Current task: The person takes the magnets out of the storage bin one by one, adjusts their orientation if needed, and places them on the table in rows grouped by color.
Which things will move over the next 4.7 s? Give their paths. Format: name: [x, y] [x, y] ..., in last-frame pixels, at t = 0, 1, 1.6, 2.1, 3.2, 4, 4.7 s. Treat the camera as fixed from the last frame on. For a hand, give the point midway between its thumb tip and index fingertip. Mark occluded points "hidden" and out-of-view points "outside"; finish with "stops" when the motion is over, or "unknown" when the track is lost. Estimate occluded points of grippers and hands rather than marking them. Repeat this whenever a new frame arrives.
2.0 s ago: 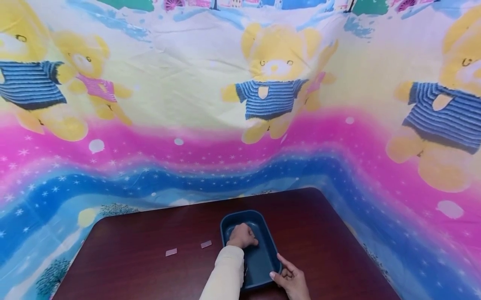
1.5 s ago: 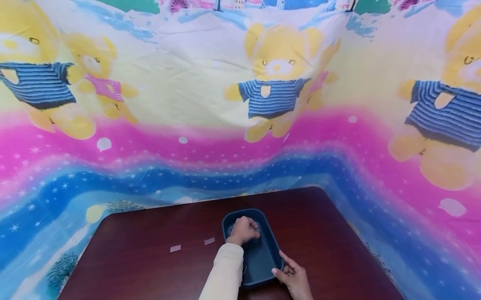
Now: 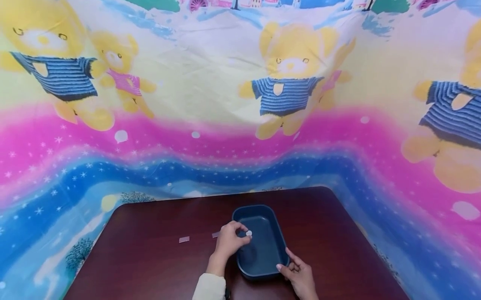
round gray magnet: [249, 233] [217, 251] [216, 260] stops
left hand: [252, 236] [221, 253] [219, 264] [220, 264] [218, 260] [228, 246] [244, 236]

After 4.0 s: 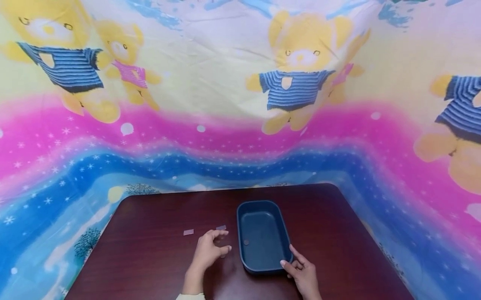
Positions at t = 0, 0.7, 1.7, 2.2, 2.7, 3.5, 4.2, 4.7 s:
left hand: [232, 241] [248, 232] [264, 232] [270, 242] [267, 242] [270, 236] [266, 243] [269, 241]

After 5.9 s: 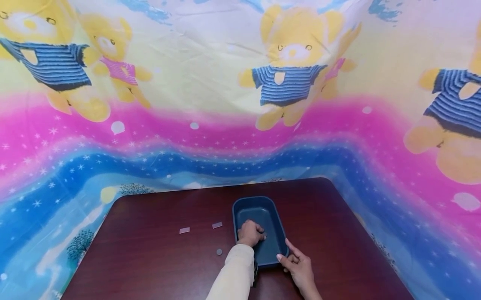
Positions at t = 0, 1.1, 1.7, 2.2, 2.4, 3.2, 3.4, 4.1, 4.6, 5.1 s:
round gray magnet: hidden hidden [268, 230] [267, 234] [262, 233] [233, 246] [225, 247] [205, 250] [186, 252] [183, 252]
left hand: [267, 235] [272, 235] [271, 232] [269, 235] [265, 235] [235, 248] [228, 249] [207, 252] [189, 253] [185, 254]

